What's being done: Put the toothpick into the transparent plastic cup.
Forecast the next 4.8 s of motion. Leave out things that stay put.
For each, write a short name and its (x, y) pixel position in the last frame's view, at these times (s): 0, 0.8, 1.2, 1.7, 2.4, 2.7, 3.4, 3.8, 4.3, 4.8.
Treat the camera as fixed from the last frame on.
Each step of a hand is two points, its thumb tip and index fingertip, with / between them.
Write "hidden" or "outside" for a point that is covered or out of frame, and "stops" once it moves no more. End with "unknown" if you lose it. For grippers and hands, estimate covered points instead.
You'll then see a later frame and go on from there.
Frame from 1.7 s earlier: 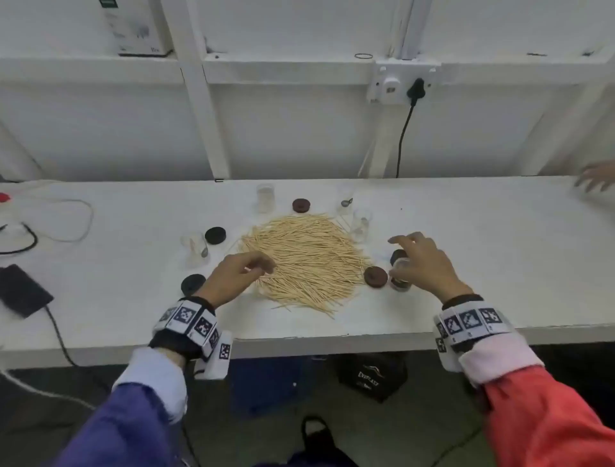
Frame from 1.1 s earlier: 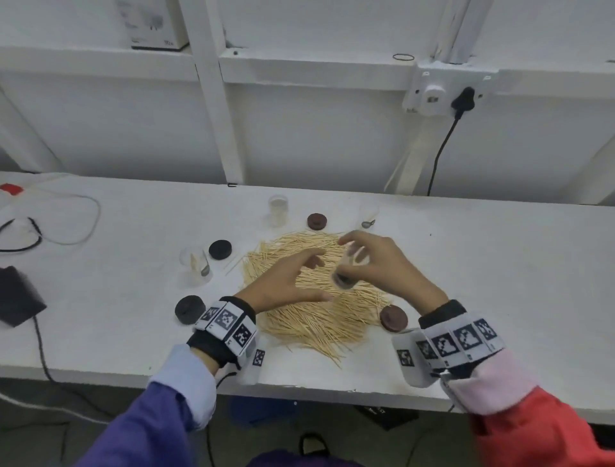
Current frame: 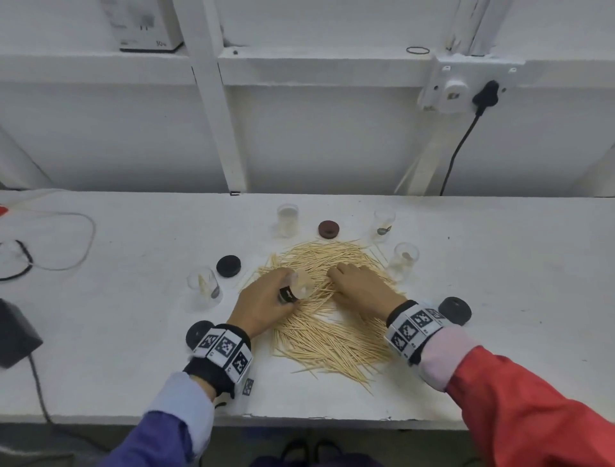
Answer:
clear plastic cup with black label: (296, 287) (298, 283) (296, 272) (303, 272) (304, 278) (305, 279) (315, 276) (315, 271) (310, 265) (311, 267)
bunch of toothpicks: hidden hidden (340, 266) (340, 262) (334, 249) (337, 240) (351, 217) (342, 227) (333, 246) (326, 247)
left hand: (298, 302)/(297, 275) (287, 297)/(302, 266) (299, 282)/(295, 252) (306, 284)/(301, 254) (313, 292)/(305, 263) (311, 293)/(306, 265) (322, 292)/(315, 263) (328, 284)/(319, 261) (324, 279)/(319, 245) (324, 281)/(317, 251)
right hand: (337, 287)/(332, 279) (344, 274)/(346, 272) (348, 265)/(350, 262) (338, 261)/(343, 261) (331, 260)/(331, 260) (330, 252)/(332, 255) (339, 218)/(340, 231) (330, 225)/(313, 241) (317, 250)/(315, 248) (314, 244)/(307, 240)

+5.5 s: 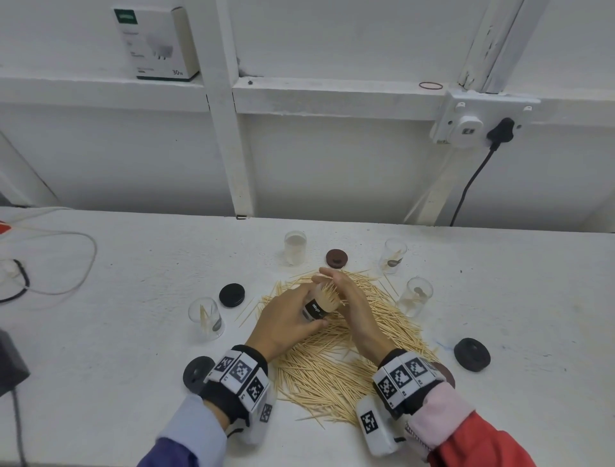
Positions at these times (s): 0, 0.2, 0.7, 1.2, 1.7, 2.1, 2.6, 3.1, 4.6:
clear plastic cup with black label: (320, 303) (321, 309) (315, 307) (316, 305) (318, 313) (324, 317) (322, 312) stops
left hand: (331, 320)/(324, 287) (330, 326)/(327, 291) (326, 324)/(317, 290) (310, 339)/(304, 288) (325, 330)/(317, 288) (324, 330)/(325, 297) (329, 324)/(319, 292) stops
right hand: (333, 273)/(319, 269) (336, 271)/(316, 271) (318, 281)/(304, 277) (320, 316)/(324, 285) (319, 335)/(326, 297) (323, 335)/(329, 299) (356, 339)/(357, 296) (367, 317)/(363, 310) (352, 282)/(352, 291)

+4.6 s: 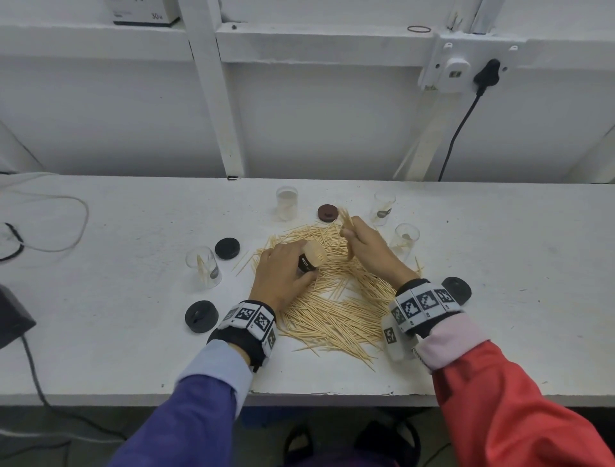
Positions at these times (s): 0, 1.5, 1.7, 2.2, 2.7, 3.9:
bunch of toothpicks: (347, 227) (324, 242) (319, 239) (316, 245) (318, 244) hidden
right hand: (343, 227)/(343, 237) (327, 223)/(318, 228) (323, 227)/(307, 227) (320, 234)/(309, 228) (328, 227)/(316, 226) (357, 282)/(346, 248)

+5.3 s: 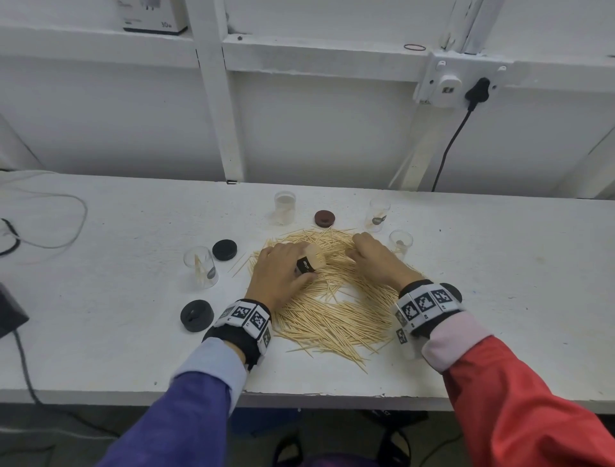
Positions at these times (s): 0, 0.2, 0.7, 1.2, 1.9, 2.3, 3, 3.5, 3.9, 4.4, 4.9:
bunch of toothpicks: (350, 242) (347, 237) (338, 246) (333, 253) (322, 254) (323, 254) (325, 254) (325, 257) (323, 251) (320, 247) (316, 246)
right hand: (346, 248)/(356, 254) (345, 243)/(353, 252) (336, 252)/(343, 262) (334, 259)/(346, 264) (325, 250)/(325, 245) (328, 261)/(319, 246) (333, 265)/(318, 246) (329, 261)/(318, 253) (331, 252)/(321, 242) (328, 248)/(320, 243) (330, 237)/(313, 220)

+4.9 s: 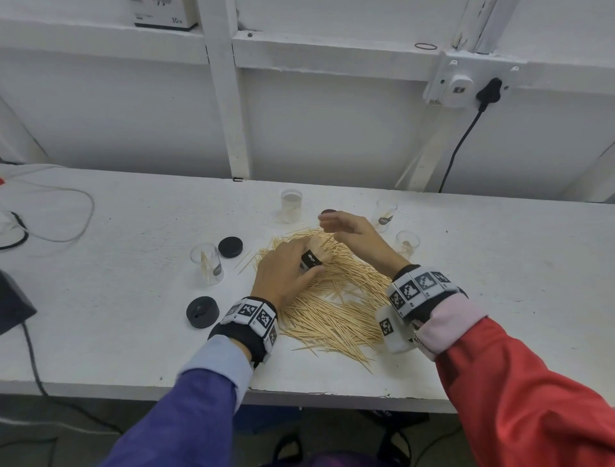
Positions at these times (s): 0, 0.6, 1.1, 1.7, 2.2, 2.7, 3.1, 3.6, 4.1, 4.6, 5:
left hand: (326, 265)/(313, 243) (326, 267)/(313, 247) (327, 265)/(313, 242) (324, 264)/(314, 245) (332, 275)/(325, 248) (321, 260)/(308, 229) (317, 264)/(309, 231) (308, 267)/(309, 240) (307, 271)/(308, 234) (317, 265)/(307, 239) (312, 265)/(306, 241)
right hand: (336, 236)/(320, 219) (314, 228)/(310, 217) (330, 231)/(326, 236) (326, 260)/(323, 246) (328, 243)/(329, 234) (314, 250)/(315, 228) (322, 264)/(325, 234) (313, 267)/(318, 235) (330, 273)/(327, 244) (349, 255)/(350, 239) (352, 273)/(348, 258)

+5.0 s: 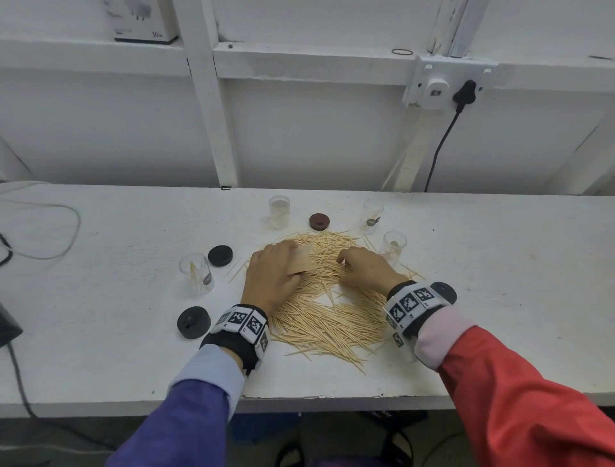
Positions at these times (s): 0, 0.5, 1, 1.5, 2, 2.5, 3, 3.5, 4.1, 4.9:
bunch of toothpicks: hidden hidden (337, 251) (330, 254) (316, 254) (312, 255) (313, 254) (318, 251) (317, 253) (311, 253)
right hand: (342, 276)/(338, 261) (346, 262)/(349, 264) (347, 253)/(354, 255) (337, 258)/(346, 262) (339, 254)/(334, 254) (332, 254)/(324, 252) (322, 258)/(316, 248) (327, 257)/(318, 251) (325, 255)/(324, 249) (312, 254)/(311, 248)

